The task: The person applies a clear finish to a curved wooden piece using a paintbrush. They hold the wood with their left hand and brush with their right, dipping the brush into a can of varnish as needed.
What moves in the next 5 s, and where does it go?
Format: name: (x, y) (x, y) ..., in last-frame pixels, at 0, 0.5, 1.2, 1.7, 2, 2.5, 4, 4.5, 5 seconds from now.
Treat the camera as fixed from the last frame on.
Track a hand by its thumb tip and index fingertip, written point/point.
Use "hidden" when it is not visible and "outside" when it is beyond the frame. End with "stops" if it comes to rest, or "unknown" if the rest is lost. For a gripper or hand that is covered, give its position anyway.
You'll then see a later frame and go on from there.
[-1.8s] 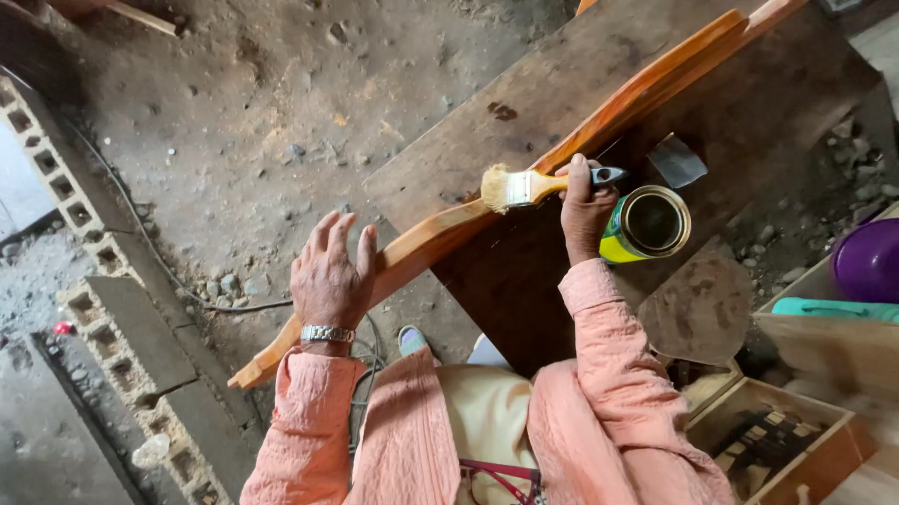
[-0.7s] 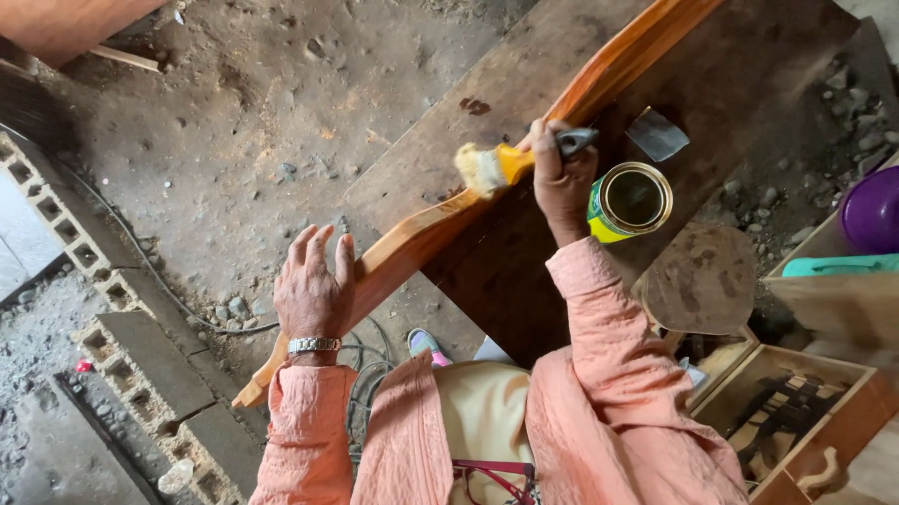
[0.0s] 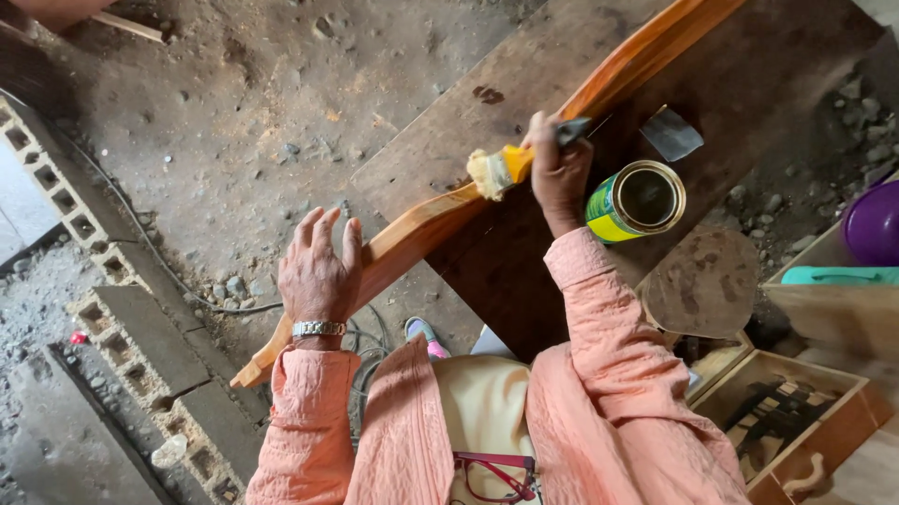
yellow-handled paintbrush: (521, 159) (503, 148) (510, 158) (483, 174) (485, 177) (480, 176) (518, 172) stops
long curved wooden piece: (523, 159) (519, 165) (509, 174) (506, 174) (504, 178) (500, 178) (491, 187) stops
right hand: (535, 117)/(521, 149) (511, 108)/(513, 137) (498, 137)/(510, 158) (470, 151)/(488, 173) (504, 126)/(494, 162) (501, 129)/(490, 160) (550, 135)/(530, 165) (558, 131)/(541, 156) (559, 139)/(536, 161)

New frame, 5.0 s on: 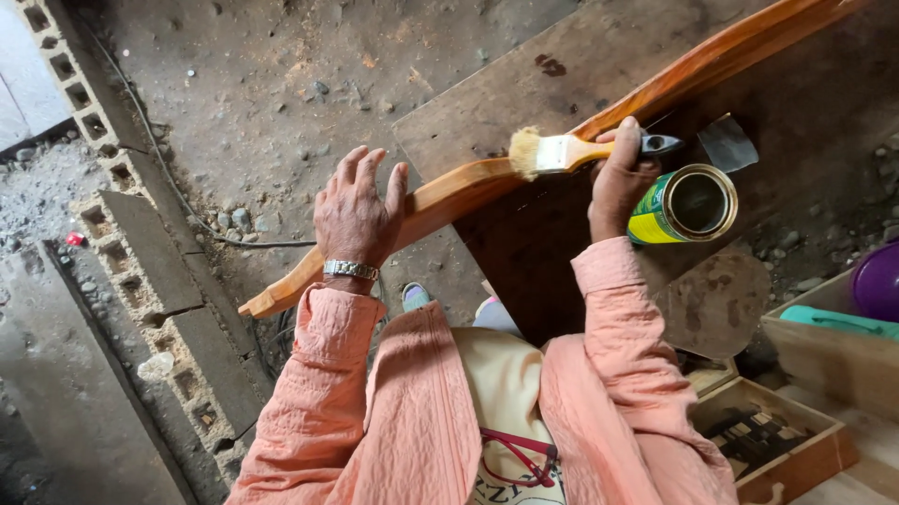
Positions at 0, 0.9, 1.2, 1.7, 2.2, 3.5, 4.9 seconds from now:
yellow-handled paintbrush: (586, 150) (559, 147) (566, 156) (506, 164) (586, 119) (543, 138) (552, 143)
left hand: (403, 169)/(382, 156) (380, 176)/(365, 169) (380, 180)/(364, 169) stops
right hand: (632, 120)/(600, 140) (625, 106)/(582, 134) (617, 121)/(585, 147) (538, 122)/(524, 158) (625, 81)/(601, 111) (681, 77)/(595, 114) (699, 81)/(612, 119)

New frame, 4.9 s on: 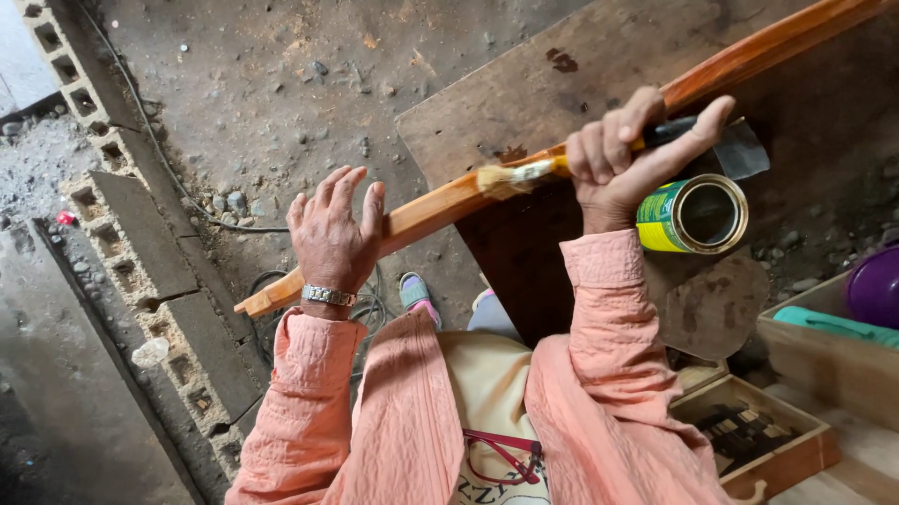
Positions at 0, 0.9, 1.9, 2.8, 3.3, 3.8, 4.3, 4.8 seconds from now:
yellow-handled paintbrush: (565, 164) (587, 146) (548, 188) (491, 188) (352, 236) (336, 243) (312, 259) (547, 176)
long curved wooden piece: (562, 160) (570, 160) (562, 165) (558, 170) (537, 174) (532, 172) stops
left hand: (377, 191)/(365, 173) (377, 193)/(365, 175) (374, 189)/(368, 171) (370, 192)/(360, 175) (332, 201)/(328, 166) (327, 205)/(327, 171) stops
right hand: (725, 110)/(629, 142) (704, 98)/(626, 121) (701, 162)/(625, 181) (587, 117)/(519, 145) (357, 162)/(367, 205) (373, 161)/(362, 207) (288, 220)/(327, 251) (678, 114)/(600, 138)

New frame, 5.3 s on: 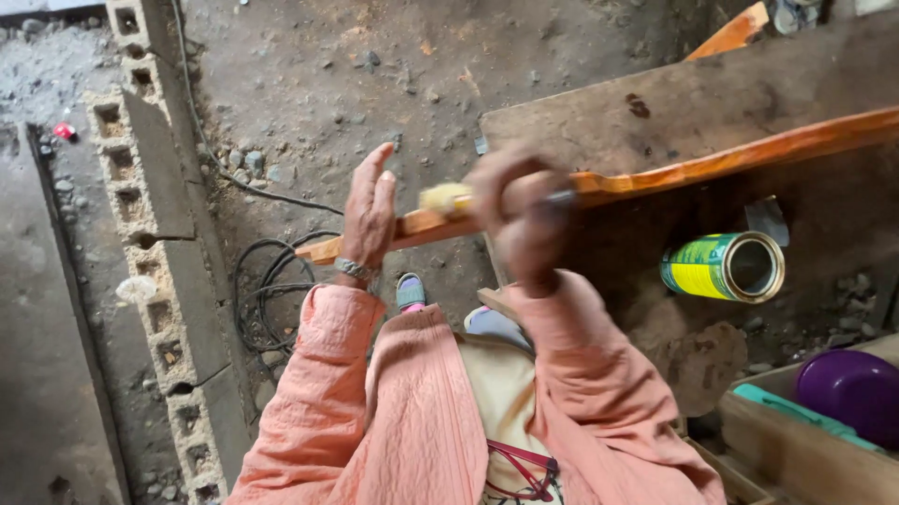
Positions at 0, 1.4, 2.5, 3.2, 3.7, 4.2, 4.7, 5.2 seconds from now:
yellow-handled paintbrush: (485, 201) (561, 204) (609, 195) (630, 190) (635, 199) (621, 210) (439, 211) (325, 242)
long curved wooden piece: (618, 185) (622, 189) (626, 186) (617, 192) (628, 180) (625, 184) (596, 194) (590, 184)
left hand: (386, 179)/(390, 144) (401, 245)/(397, 216) (399, 247)/(396, 219) (391, 257)/(358, 201) (329, 286)/(303, 251) (323, 275)/(298, 240) (320, 266)/(310, 239) (316, 260)/(313, 245)
right hand: (547, 172)/(521, 199) (655, 161)/(594, 192) (715, 207)/(638, 210) (727, 171)/(691, 190) (728, 150)/(677, 176) (711, 159)/(682, 186) (426, 162)/(428, 196) (235, 270)/(297, 263)

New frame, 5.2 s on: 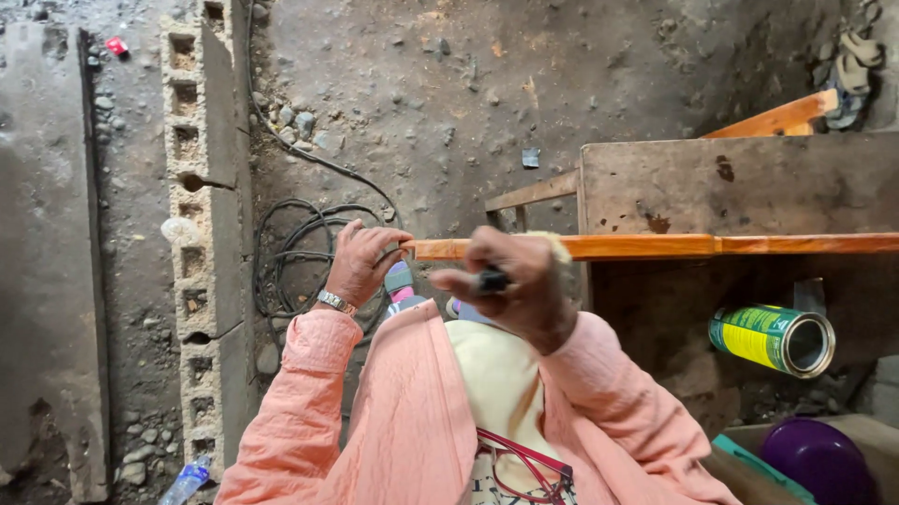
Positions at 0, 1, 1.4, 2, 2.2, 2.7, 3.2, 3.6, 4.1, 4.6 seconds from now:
yellow-handled paintbrush: (523, 267) (468, 268) (555, 253) (507, 264) (596, 275) (467, 256) (469, 253) (468, 265) (420, 237) (421, 247)
right hand: (433, 275)/(480, 278) (392, 307)/(435, 297) (531, 257)/(548, 278) (457, 302)/(477, 296) (555, 327)/(561, 305) (464, 276)/(462, 289) (552, 237)/(497, 263) (520, 259)/(484, 277) (396, 196)/(411, 226) (407, 196)/(423, 235)

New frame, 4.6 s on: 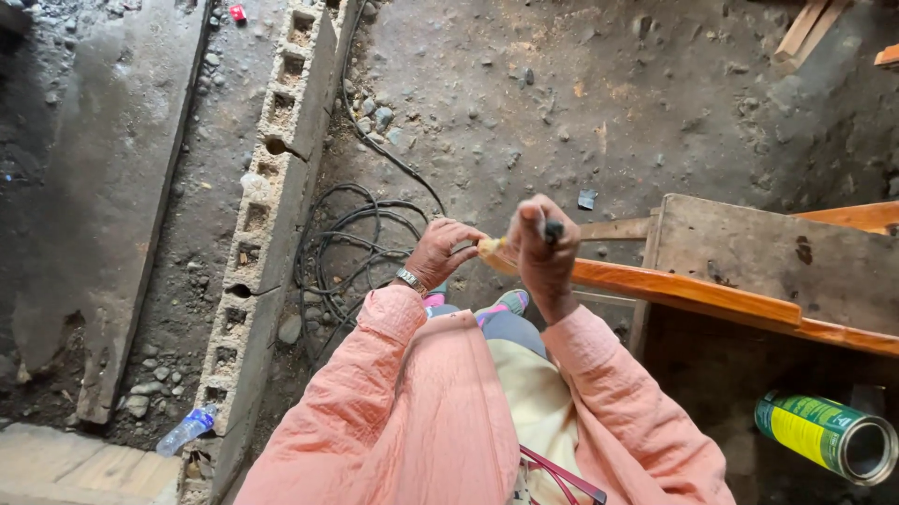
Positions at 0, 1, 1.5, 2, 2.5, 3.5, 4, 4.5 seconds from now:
yellow-handled paintbrush: (520, 243) (501, 257) (502, 264) (511, 237) (506, 222) (531, 245) (644, 260) (623, 226)
right hand: (522, 191)/(522, 232) (475, 250)/(492, 265) (469, 255)/(489, 274) (478, 209)/(495, 237) (486, 180)/(507, 215) (491, 222)/(506, 249) (583, 225)/(598, 262) (578, 194)/(602, 235)

